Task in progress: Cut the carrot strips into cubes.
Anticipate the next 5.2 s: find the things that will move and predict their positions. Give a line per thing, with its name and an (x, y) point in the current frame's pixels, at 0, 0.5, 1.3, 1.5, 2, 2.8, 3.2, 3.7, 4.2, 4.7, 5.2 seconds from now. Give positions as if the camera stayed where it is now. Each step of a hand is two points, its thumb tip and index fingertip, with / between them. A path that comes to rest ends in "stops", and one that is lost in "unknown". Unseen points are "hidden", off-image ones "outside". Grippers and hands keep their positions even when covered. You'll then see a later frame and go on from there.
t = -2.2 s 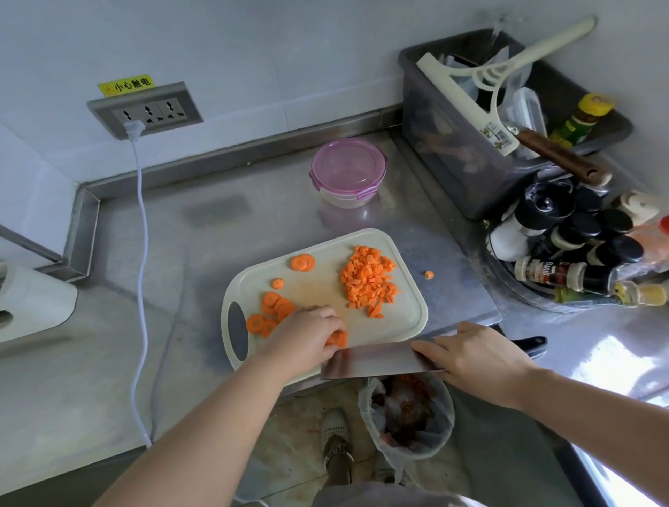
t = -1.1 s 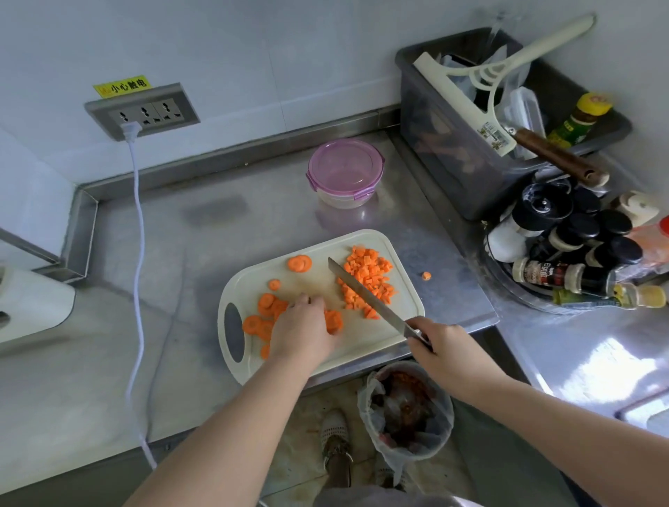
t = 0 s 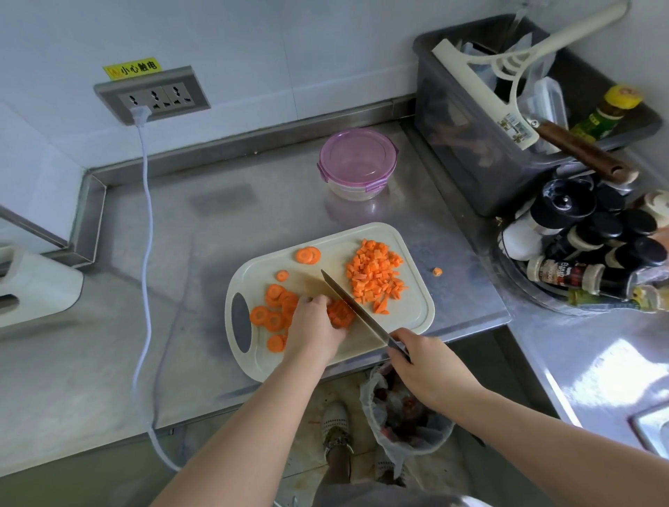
kitchen knife with black handle: (373, 323) (373, 322) (368, 328) (368, 329) (369, 328) (364, 330) (362, 332) (371, 323) (399, 298) (413, 305) (395, 278)
bunch of carrot strips: (340, 314) (340, 312) (339, 313) (339, 314) (338, 314) (337, 317) (336, 318) (344, 310) (361, 298) (364, 306) (361, 296)
left hand: (345, 321)/(331, 298) (344, 315)/(332, 297) (343, 312)/(328, 297) (340, 313)/(328, 298) (345, 314)/(332, 304) (340, 316)/(320, 299) (337, 315)/(320, 301) (342, 308)/(328, 298) (309, 275)/(314, 259) (347, 268)/(376, 269) (268, 282)/(288, 270)
right hand: (389, 342)/(385, 335) (386, 344)/(382, 336) (388, 344)/(383, 342) (390, 347)/(383, 343) (390, 348)/(385, 343) (389, 354)/(379, 342) (395, 362)/(383, 348) (390, 345)/(387, 343) (423, 307)/(419, 296) (451, 347)/(445, 325) (405, 294)/(401, 281)

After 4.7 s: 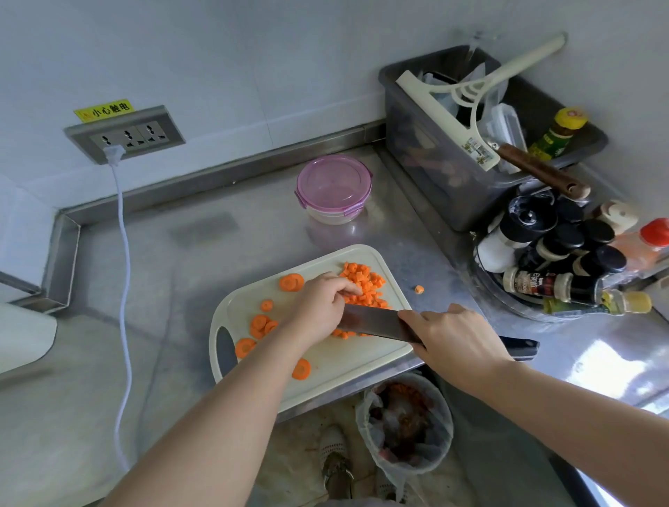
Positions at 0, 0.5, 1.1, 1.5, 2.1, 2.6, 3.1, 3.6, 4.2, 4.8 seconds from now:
kitchen knife with black handle: (397, 326) (378, 300) (366, 297) (364, 300) (362, 305) (357, 306) (360, 307) (357, 320) (341, 351) (346, 347)
stack of carrot slices: hidden hidden hidden hidden hidden (243, 346) (275, 352) (292, 345) (304, 333) (310, 334)
left hand: (330, 294)/(359, 292) (252, 314)/(272, 300) (279, 334)/(276, 313) (269, 334)/(270, 318) (257, 380)/(271, 347) (244, 354)/(238, 350) (282, 360)/(275, 347) (291, 351)/(293, 330) (308, 334)/(299, 324) (309, 357)/(297, 339)
right hand: (437, 365)/(430, 344) (388, 316)/(384, 302) (370, 310)/(375, 323) (369, 312)/(373, 327) (365, 318)/(371, 333) (360, 319)/(364, 332) (363, 320)/(370, 335) (359, 331)/(372, 349) (351, 366)/(350, 370) (358, 361)/(358, 372)

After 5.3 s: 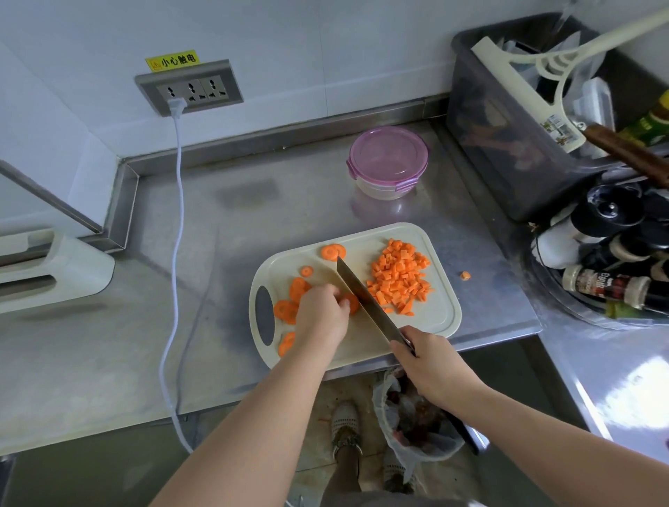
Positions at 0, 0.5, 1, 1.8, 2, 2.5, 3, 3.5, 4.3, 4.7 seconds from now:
kitchen knife with black handle: (382, 321) (375, 322) (372, 321) (369, 323) (369, 319) (371, 321) (365, 328) (363, 333) (387, 312) (396, 315)
left hand: (347, 292)/(340, 288) (351, 309)/(348, 312) (352, 311)/(350, 314) (346, 307)/(341, 307) (346, 307)/(341, 308) (342, 309)/(345, 319) (345, 313)/(343, 318) (343, 315)/(342, 318) (349, 313)/(340, 307) (351, 310)/(339, 308)
right hand: (391, 337)/(390, 348) (387, 337)/(386, 349) (392, 341)/(380, 324) (389, 348)/(380, 338) (390, 345)/(381, 331) (395, 346)/(382, 328) (392, 357)/(376, 339) (385, 356)/(375, 346) (409, 339)/(399, 317) (417, 340)/(407, 321)

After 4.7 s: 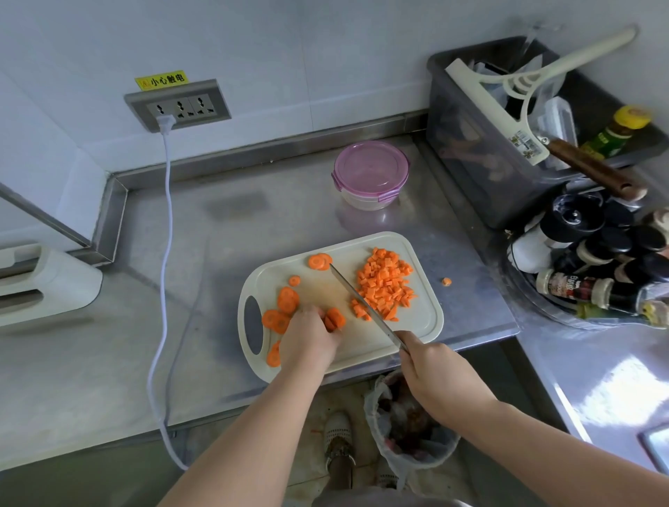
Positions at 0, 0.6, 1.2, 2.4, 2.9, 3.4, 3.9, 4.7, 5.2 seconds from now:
kitchen knife with black handle: (379, 321) (386, 320) (398, 314) (389, 351) (408, 352) (434, 296) (420, 305) (413, 306) (407, 314)
stack of carrot slices: (333, 320) (336, 319) (335, 317) (356, 341) (343, 315) (359, 337) (355, 336) stops
left hand: (337, 317)/(325, 316) (339, 341)/(338, 322) (328, 317)/(329, 301) (361, 343)/(362, 338) (341, 311)/(343, 305) (365, 332)/(366, 323) (362, 332)/(351, 314) (366, 329)/(366, 317) (362, 330)/(352, 309)
right hand: (399, 345)/(390, 326) (408, 343)/(397, 328) (421, 332)/(407, 312) (429, 362)/(403, 342) (450, 351)/(422, 346) (458, 320)/(441, 305) (445, 326)/(428, 310) (438, 328)/(421, 312) (431, 334)/(415, 323)

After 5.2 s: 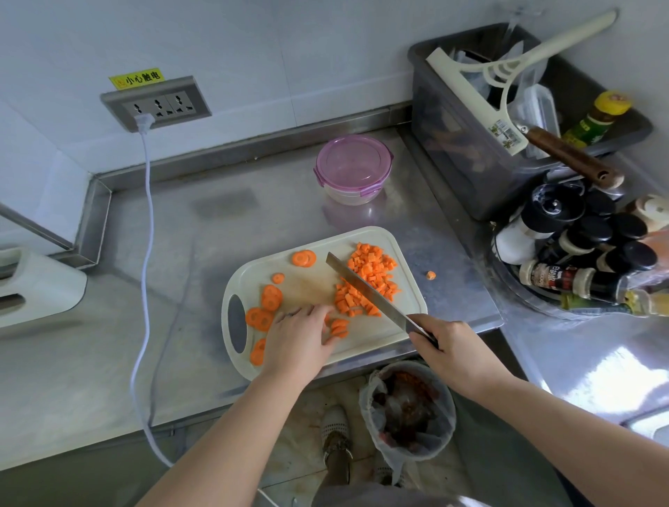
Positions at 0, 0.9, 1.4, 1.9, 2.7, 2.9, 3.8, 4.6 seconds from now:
kitchen knife with black handle: (388, 308) (367, 329) (364, 335) (361, 336) (384, 301) (386, 298) (349, 332) (345, 334)
stack of carrot slices: (338, 327) (341, 322) (342, 323) (340, 322) (357, 306) hidden hidden hidden
stack of carrot slices: hidden hidden hidden hidden (279, 335) (314, 311) (319, 315) (320, 318)
left hand: (344, 326)/(335, 305) (344, 319)/(334, 321) (338, 322)/(330, 322) (337, 320)/(328, 322) (358, 308)/(349, 303) (324, 301)/(322, 289) (318, 318)/(301, 301) (317, 317)/(312, 314)
right hand: (411, 329)/(397, 317) (391, 349)/(382, 345) (385, 353)/(378, 346) (390, 363)/(378, 340) (408, 318)/(398, 311) (410, 318)/(400, 312) (365, 349)/(363, 341) (361, 353)/(358, 349)

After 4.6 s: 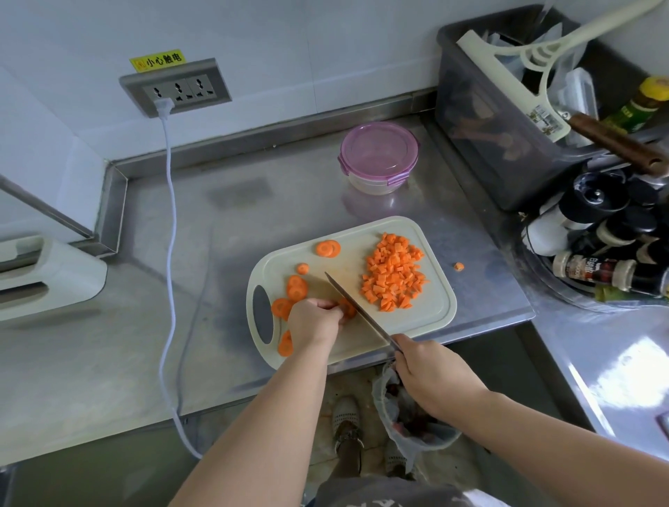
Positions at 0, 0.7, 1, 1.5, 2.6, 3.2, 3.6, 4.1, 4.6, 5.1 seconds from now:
kitchen knife with black handle: (375, 325) (375, 312) (369, 319) (368, 317) (366, 318) (364, 320) (371, 311) (381, 347) (392, 346) (437, 323)
stack of carrot slices: (346, 308) (347, 306) (346, 306) (347, 306) (347, 309) (346, 313) (343, 309) (349, 332) (350, 327) (347, 324)
left hand: (344, 307)/(339, 305) (346, 304)/(342, 304) (347, 301)/(342, 302) (347, 301)/(343, 301) (345, 303)/(343, 302) (342, 303)/(340, 302) (343, 303)/(342, 303) (351, 318)/(352, 304) (358, 324)/(365, 312) (334, 310)/(354, 284)
right hand: (394, 344)/(388, 341) (391, 328)/(394, 340) (387, 336)/(384, 339) (390, 343)/(381, 332) (389, 341)/(381, 336) (387, 341)/(384, 339) (393, 333)/(386, 329) (417, 359)/(394, 330) (436, 364)/(418, 339) (492, 353)/(466, 318)

